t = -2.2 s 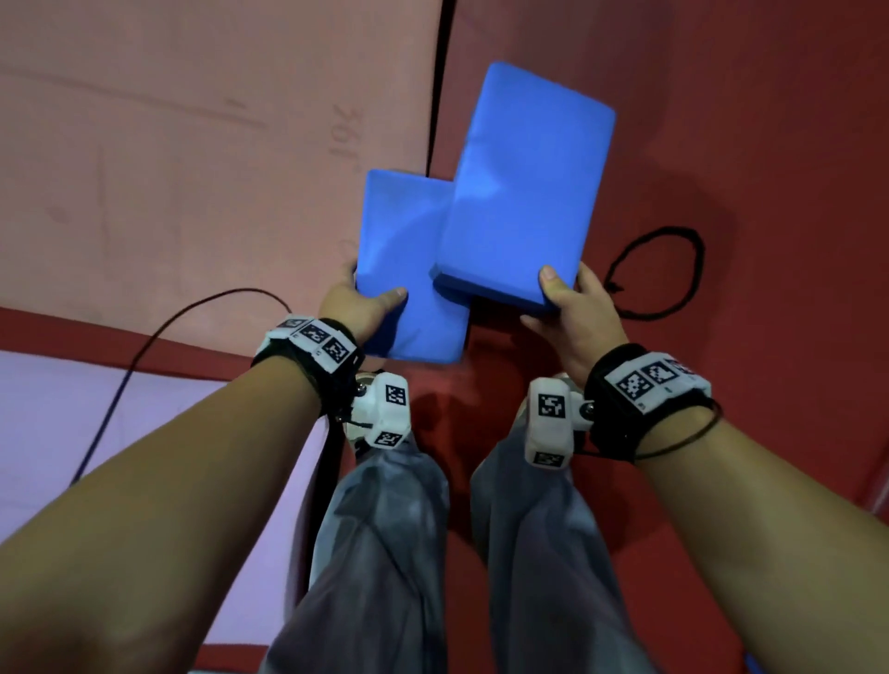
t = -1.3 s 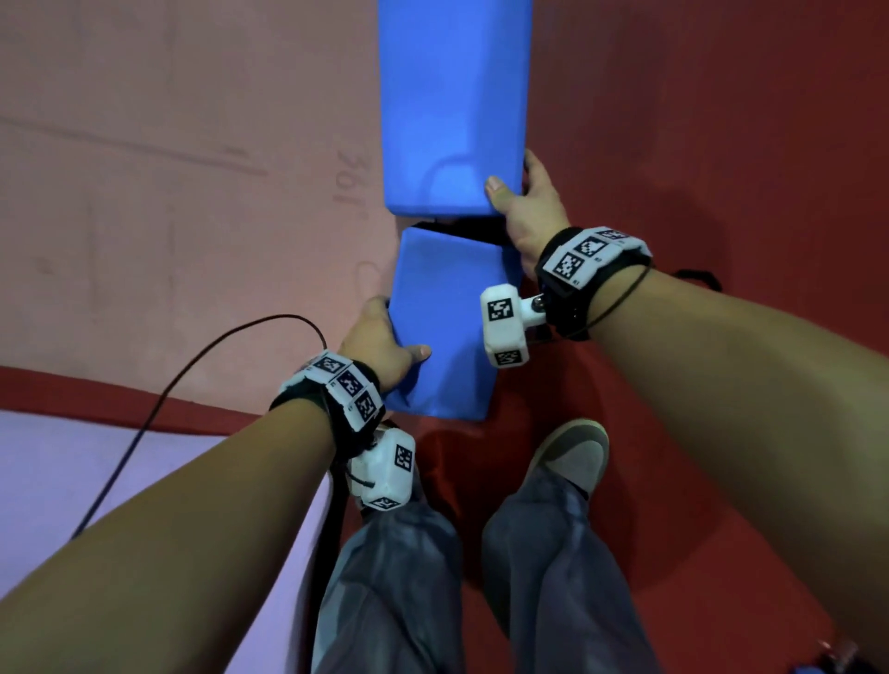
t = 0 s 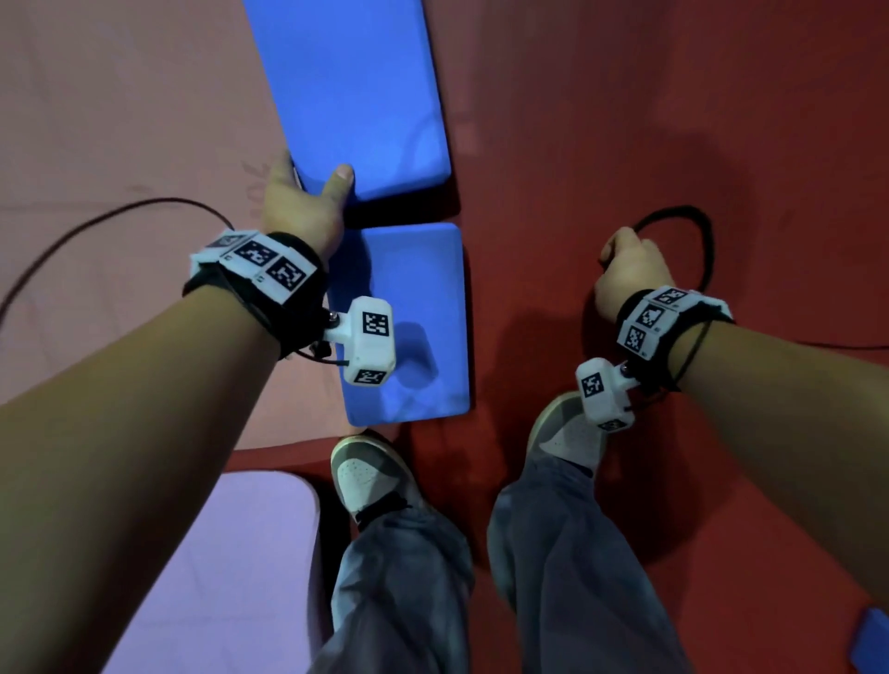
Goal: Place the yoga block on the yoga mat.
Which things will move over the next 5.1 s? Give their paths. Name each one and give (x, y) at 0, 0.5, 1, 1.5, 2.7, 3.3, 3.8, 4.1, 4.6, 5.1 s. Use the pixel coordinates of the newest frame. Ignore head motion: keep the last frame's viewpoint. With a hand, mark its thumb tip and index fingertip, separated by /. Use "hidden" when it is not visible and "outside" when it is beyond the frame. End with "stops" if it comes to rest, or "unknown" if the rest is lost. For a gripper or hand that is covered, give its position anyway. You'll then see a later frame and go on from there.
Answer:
blue yoga block: (354, 83) (376, 73) (365, 55) stops
black elastic loop: (676, 239) (498, 177) (451, 245) stops
left hand: (346, 167)/(318, 149) (339, 151)/(309, 131) (332, 207)/(298, 189) unknown
right hand: (610, 280)/(604, 259) (469, 233)/(432, 221) (494, 206)/(468, 174) unknown

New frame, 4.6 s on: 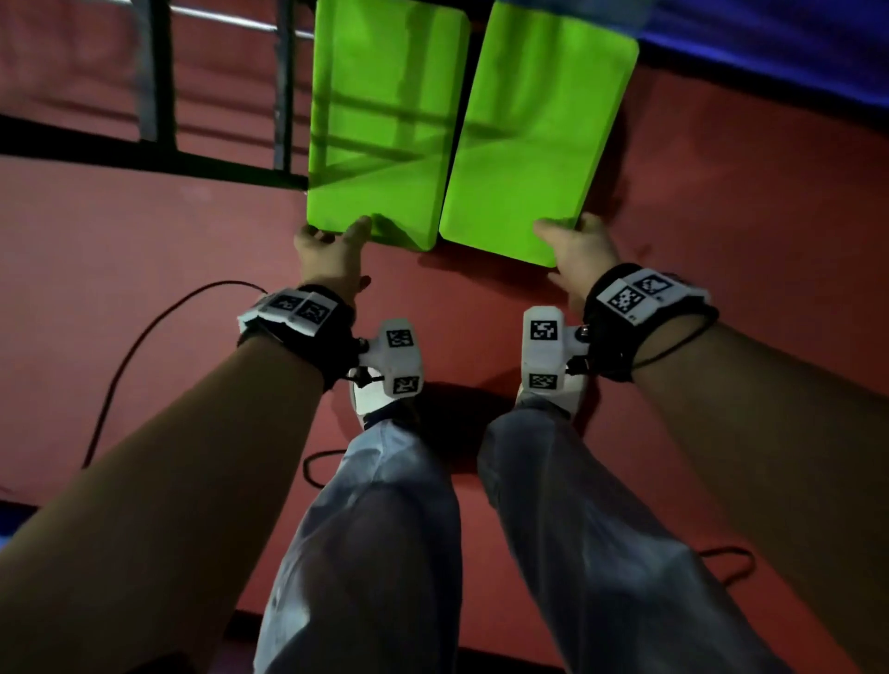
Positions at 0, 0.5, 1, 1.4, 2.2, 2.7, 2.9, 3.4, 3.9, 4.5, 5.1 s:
green yoga block: (385, 122) (386, 113) (367, 223) hidden outside outside outside (274, 670) (314, 597) (333, 602) (336, 598)
green yoga block: (538, 133) (540, 135) (708, 204) (874, 456) outside outside outside (200, 634) (239, 576) (212, 611) (177, 635)
left hand: (370, 218)/(332, 226) (342, 187)/(318, 216) (301, 289)/(319, 312) unknown
right hand: (531, 228)/(545, 228) (544, 193)/(567, 218) (824, 271)/(767, 303) unknown

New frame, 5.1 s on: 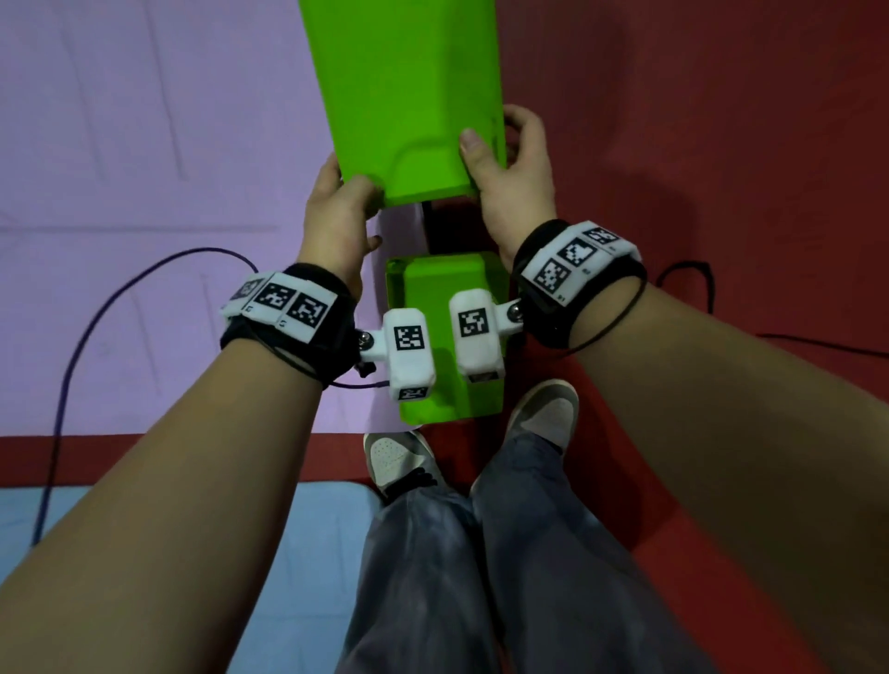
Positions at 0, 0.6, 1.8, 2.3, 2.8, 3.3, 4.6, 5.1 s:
green yoga block: (410, 86) (463, 99) (471, 90) stops
black elastic loop: (688, 282) (688, 282) (499, 262) (475, 269) (478, 270) (510, 287) stops
left hand: (384, 188)/(376, 156) (449, 228)/(415, 168) (443, 219)/(439, 167) (441, 221)/(431, 169) (431, 254)/(426, 207) (574, 248)/(561, 183) outside outside
right hand: (469, 140)/(495, 126) (608, 249)/(617, 230) (522, 294)/(503, 279) (514, 241)/(478, 233) (511, 307)/(504, 269) (721, 290)/(722, 241) outside outside

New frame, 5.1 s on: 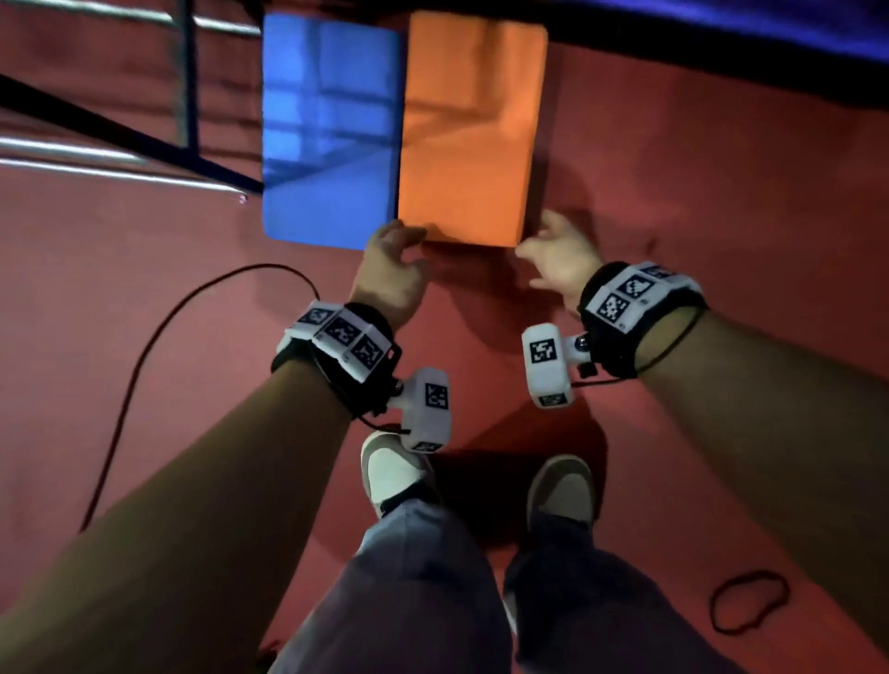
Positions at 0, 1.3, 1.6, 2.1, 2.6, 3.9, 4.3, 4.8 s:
orange yoga block: (471, 129) hidden hidden hidden hidden outside outside outside

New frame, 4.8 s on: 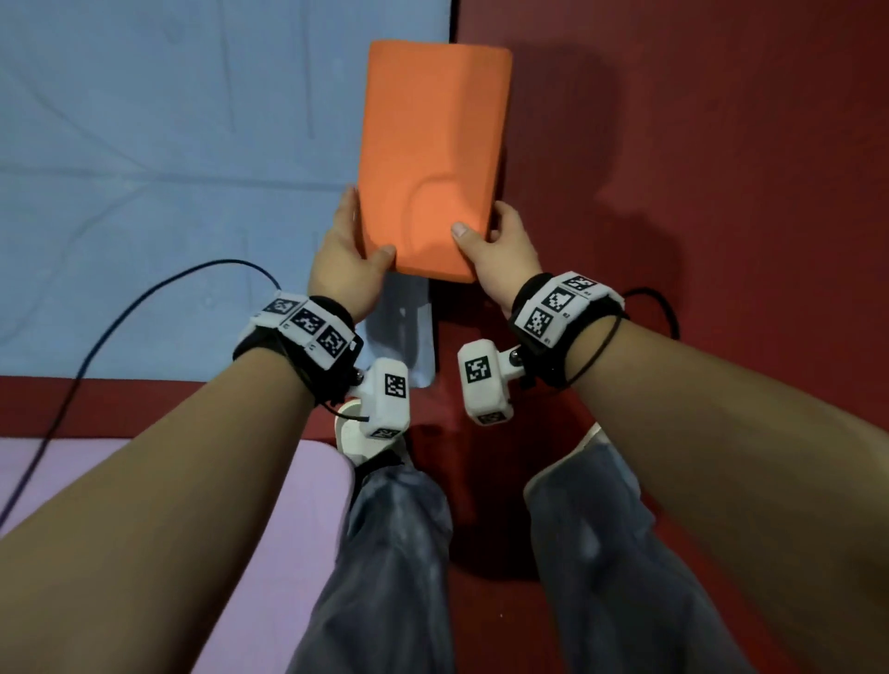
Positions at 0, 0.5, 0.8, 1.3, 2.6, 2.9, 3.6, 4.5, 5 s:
orange yoga block: (432, 158) (460, 170) (453, 170) (459, 171) (447, 244) stops
black elastic loop: (650, 314) (650, 314) (636, 320) (571, 219) stops
left hand: (387, 247)/(349, 190) (455, 256)/(401, 208) (455, 265)/(400, 227) (445, 268)/(400, 235) (645, 191)/(596, 82) unknown
right hand: (459, 224)/(494, 203) (577, 318)/(577, 305) (577, 324)/(583, 318) (527, 250)/(529, 210) (815, 180)/(808, 116) unknown

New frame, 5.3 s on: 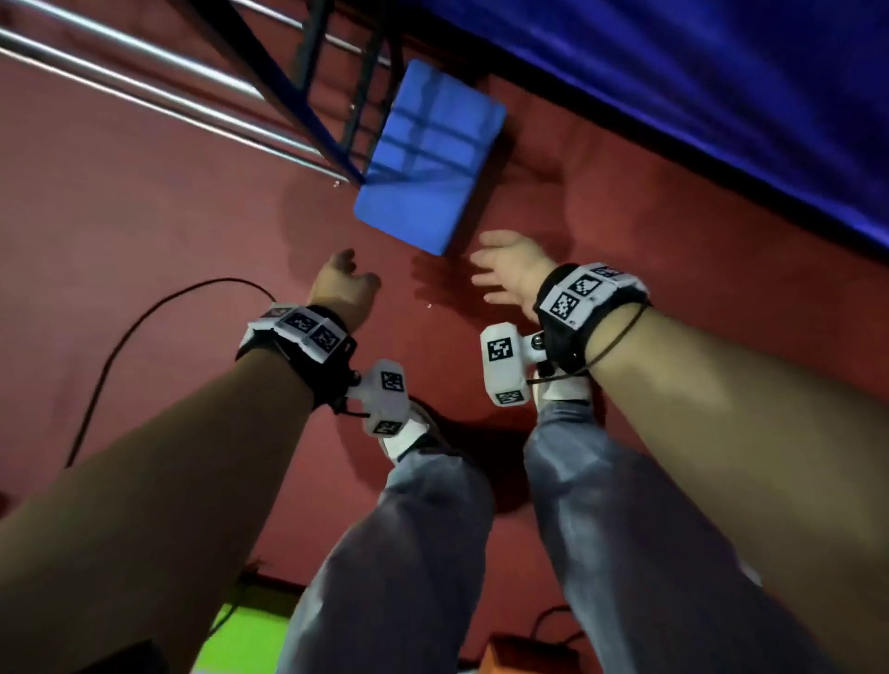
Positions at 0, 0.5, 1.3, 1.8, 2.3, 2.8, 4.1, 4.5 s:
blue yoga block: (429, 157) (433, 157) hidden hidden hidden outside outside outside
left hand: (376, 281)/(351, 253) (390, 249)/(393, 221) unknown
right hand: (478, 259)/(478, 241) (463, 246)/(460, 219) unknown

